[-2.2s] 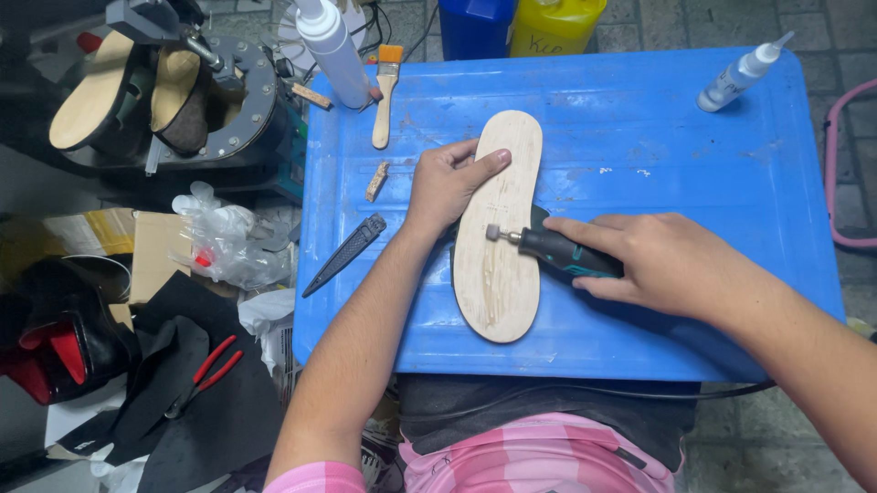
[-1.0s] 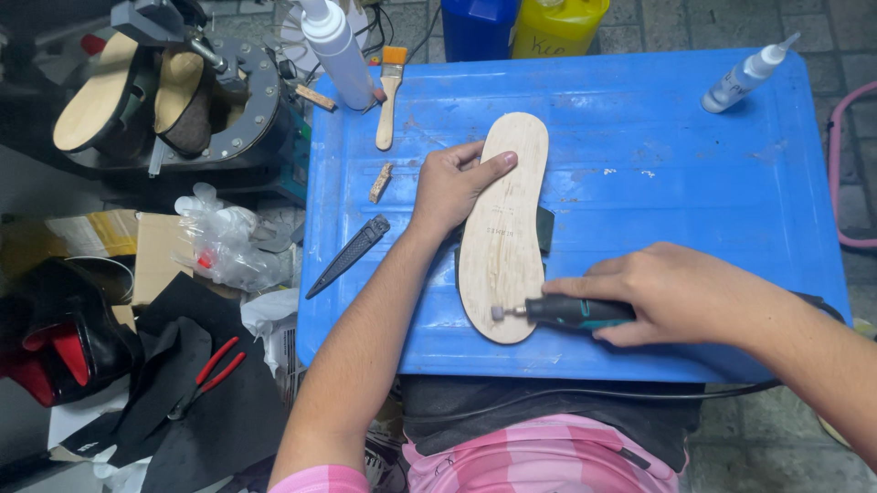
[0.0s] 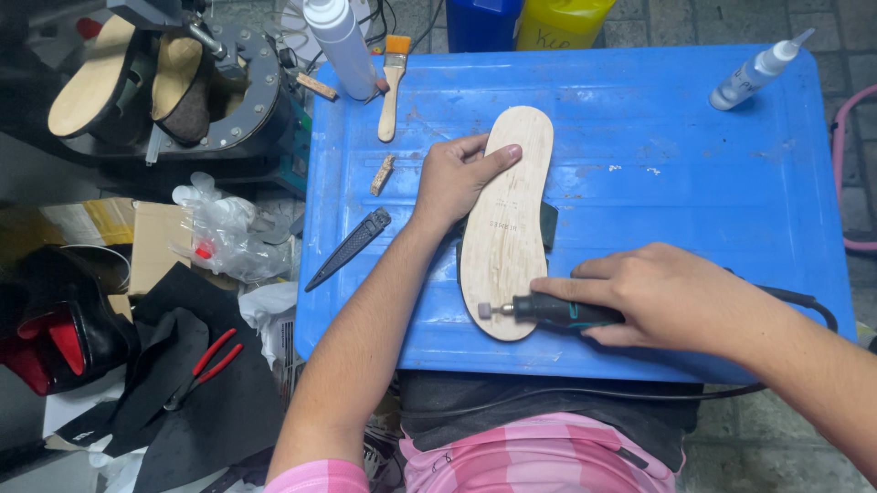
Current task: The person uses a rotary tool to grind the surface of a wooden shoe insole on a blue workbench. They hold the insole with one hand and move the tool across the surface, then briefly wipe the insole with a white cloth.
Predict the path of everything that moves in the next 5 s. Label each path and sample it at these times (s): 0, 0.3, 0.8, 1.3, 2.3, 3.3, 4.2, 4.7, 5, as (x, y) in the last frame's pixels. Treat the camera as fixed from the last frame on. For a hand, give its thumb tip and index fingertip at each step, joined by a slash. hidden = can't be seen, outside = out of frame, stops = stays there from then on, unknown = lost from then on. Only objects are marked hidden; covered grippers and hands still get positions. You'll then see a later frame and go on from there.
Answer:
teal and black rotary tool: (600, 315) (590, 288) (603, 301) (598, 301) (609, 324) (608, 264) (612, 248) (606, 255) (600, 255)
right hand: (597, 344)/(524, 283) (589, 320)/(521, 259) (613, 326)/(533, 284) (605, 330)/(520, 286) (606, 354)/(544, 294) (591, 291)/(558, 218) (594, 281)/(560, 207) (589, 286)/(554, 212) (584, 286)/(546, 212)

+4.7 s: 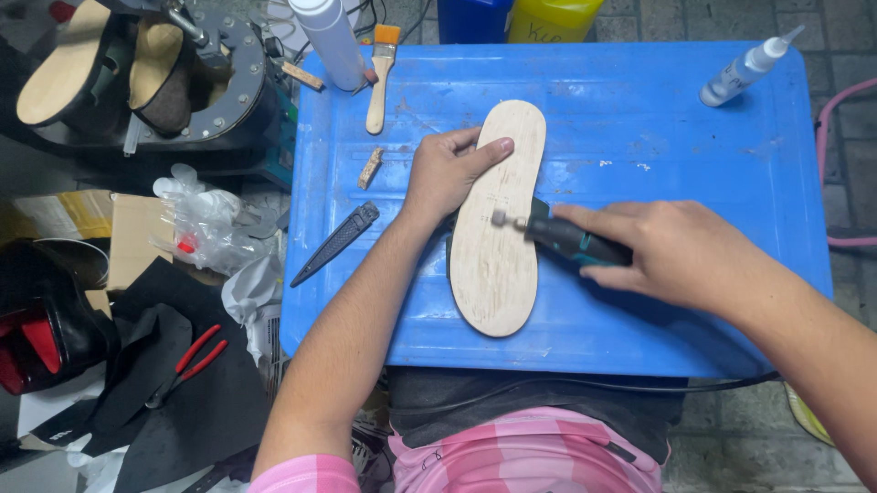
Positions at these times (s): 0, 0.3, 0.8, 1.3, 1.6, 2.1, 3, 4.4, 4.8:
sandal with pale wooden sole: (497, 218) (498, 219) (501, 217) (518, 210) (528, 155) (540, 136) (541, 136) (540, 133) (544, 128)
teal and black rotary tool: (604, 252) (599, 252) (655, 265) (641, 209) (644, 228) (636, 232) (608, 262) (602, 281) (639, 225)
left hand: (508, 148)/(500, 139) (509, 150)/(501, 141) (512, 159)/(489, 126) (519, 221)/(492, 168) (509, 148)/(493, 106) (505, 128)/(494, 112) (508, 127)/(493, 112) stops
right hand: (586, 283)/(553, 208) (582, 283)/(545, 208) (632, 273)/(597, 219) (653, 188)/(601, 153) (653, 233)/(609, 186) (628, 226)/(588, 182) (594, 262)/(559, 212) (586, 286)/(550, 233) (624, 217)/(598, 166)

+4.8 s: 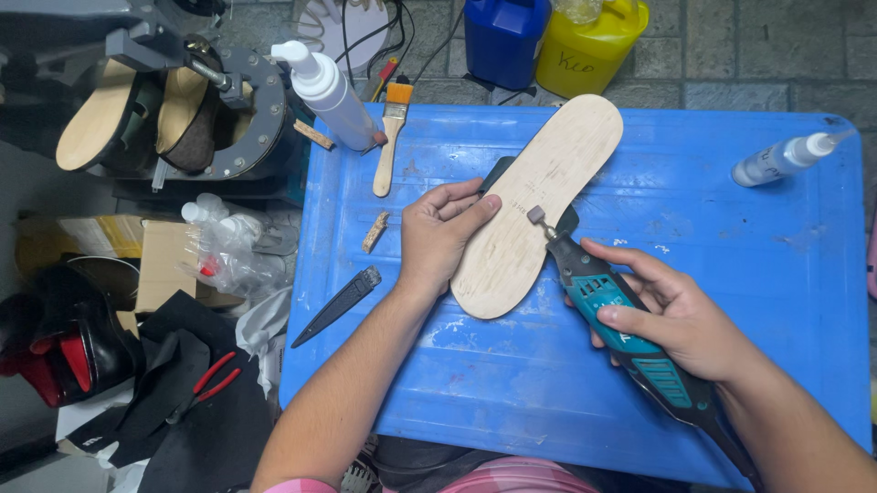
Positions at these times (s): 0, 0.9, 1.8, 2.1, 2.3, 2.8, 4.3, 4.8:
teal and black rotary tool: (623, 323) (593, 342) (604, 357) (598, 361) (618, 337) (589, 363) (577, 361) (571, 382)
right hand: (606, 316)/(586, 249) (569, 343)/(544, 274) (583, 357)/(554, 290) (578, 363)/(548, 294) (595, 332)/(573, 265) (568, 363)/(538, 295) (554, 363)/(527, 298) (546, 388)/(512, 318)

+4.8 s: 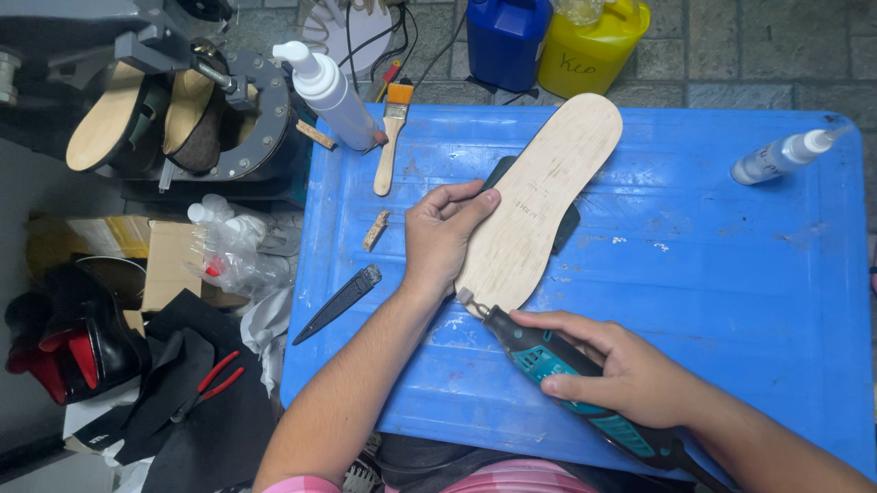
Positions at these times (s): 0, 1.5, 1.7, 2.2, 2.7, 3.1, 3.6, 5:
sandal with pale wooden sole: (533, 205) (529, 208) (528, 207) (522, 212) (527, 226) (530, 226) (528, 225) (516, 228)
teal and black rotary tool: (573, 383) (616, 354) (596, 375) (642, 333) (663, 310) (634, 328) (644, 310) (598, 372)
left hand: (492, 197)/(484, 185) (488, 196)/(482, 185) (487, 195)/(479, 184) (485, 203)/(479, 184) (490, 236)/(482, 189) (494, 236)/(483, 188) (493, 233)/(482, 190) (476, 203)/(477, 194)
right hand: (547, 390)/(514, 318) (590, 356)/(567, 290) (573, 384)/(542, 311) (619, 328)/(605, 255) (648, 300)/(634, 227) (608, 321)/(587, 251) (626, 296)/(614, 228) (577, 376)/(553, 309)

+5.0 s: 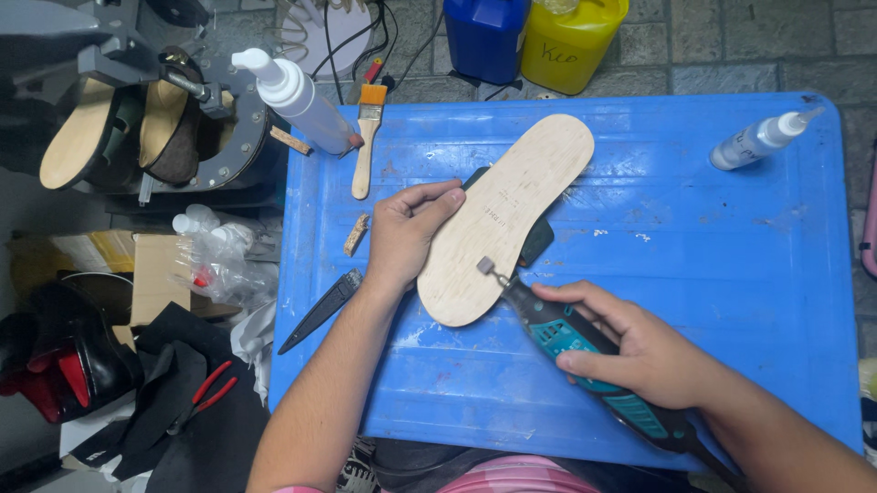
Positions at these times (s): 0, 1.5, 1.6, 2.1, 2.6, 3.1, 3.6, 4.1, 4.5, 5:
sandal with pale wooden sole: (500, 219) (494, 228) (496, 227) (506, 229) (504, 235) (524, 222) (507, 202) (515, 198) (512, 223) (511, 222)
teal and black rotary tool: (585, 360) (653, 305) (649, 305) (649, 303) (646, 309) (673, 290) (693, 278) (680, 304) (688, 287) (673, 286)
left hand: (458, 196)/(460, 187) (457, 231)/(457, 191) (454, 224)/(458, 192) (452, 230)/(460, 198) (484, 270)/(468, 194) (493, 337)/(461, 204) (436, 189)/(405, 121) (502, 182)/(470, 84) (506, 207)/(487, 96) (504, 208)/(485, 97)
right hand: (564, 365)/(540, 299) (666, 307)/(638, 217) (661, 306)/(633, 220) (655, 301)/(628, 218) (653, 310)/(622, 225) (677, 309)/(637, 228) (704, 295)/(658, 212) (661, 315)/(635, 237) (640, 310)/(632, 226) (628, 309)/(620, 225)

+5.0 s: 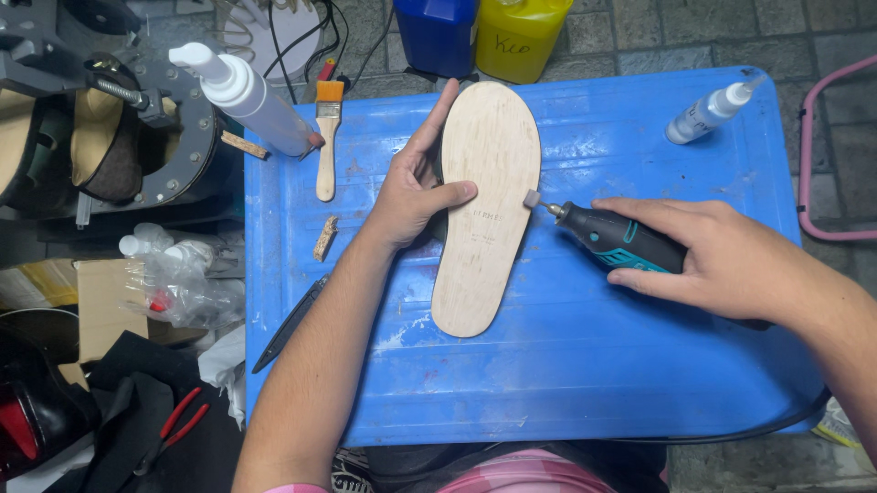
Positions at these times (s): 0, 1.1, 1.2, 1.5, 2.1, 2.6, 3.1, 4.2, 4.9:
sandal with pale wooden sole: (488, 208) (480, 208) (482, 207) (482, 206) (481, 205) (481, 205) (484, 189) (500, 248) (495, 256)
teal and black rotary tool: (650, 255) (620, 292) (613, 303) (622, 293) (614, 311) (613, 316) (627, 315) (667, 232) (636, 235)
left hand: (479, 195)/(450, 86) (474, 193)/(443, 87) (474, 192)/(443, 88) (474, 189)/(446, 87) (471, 183)/(447, 87) (469, 173)/(447, 88) (465, 153)/(428, 83) (491, 207)/(503, 140) (475, 150)/(506, 158)
right hand: (609, 281)/(593, 200) (590, 323)/(562, 247) (585, 335)/(557, 261) (590, 326)/(564, 249) (584, 343)/(554, 270) (596, 351)/(556, 282) (600, 348)/(570, 278) (676, 231)/(622, 165) (646, 232)/(597, 161)

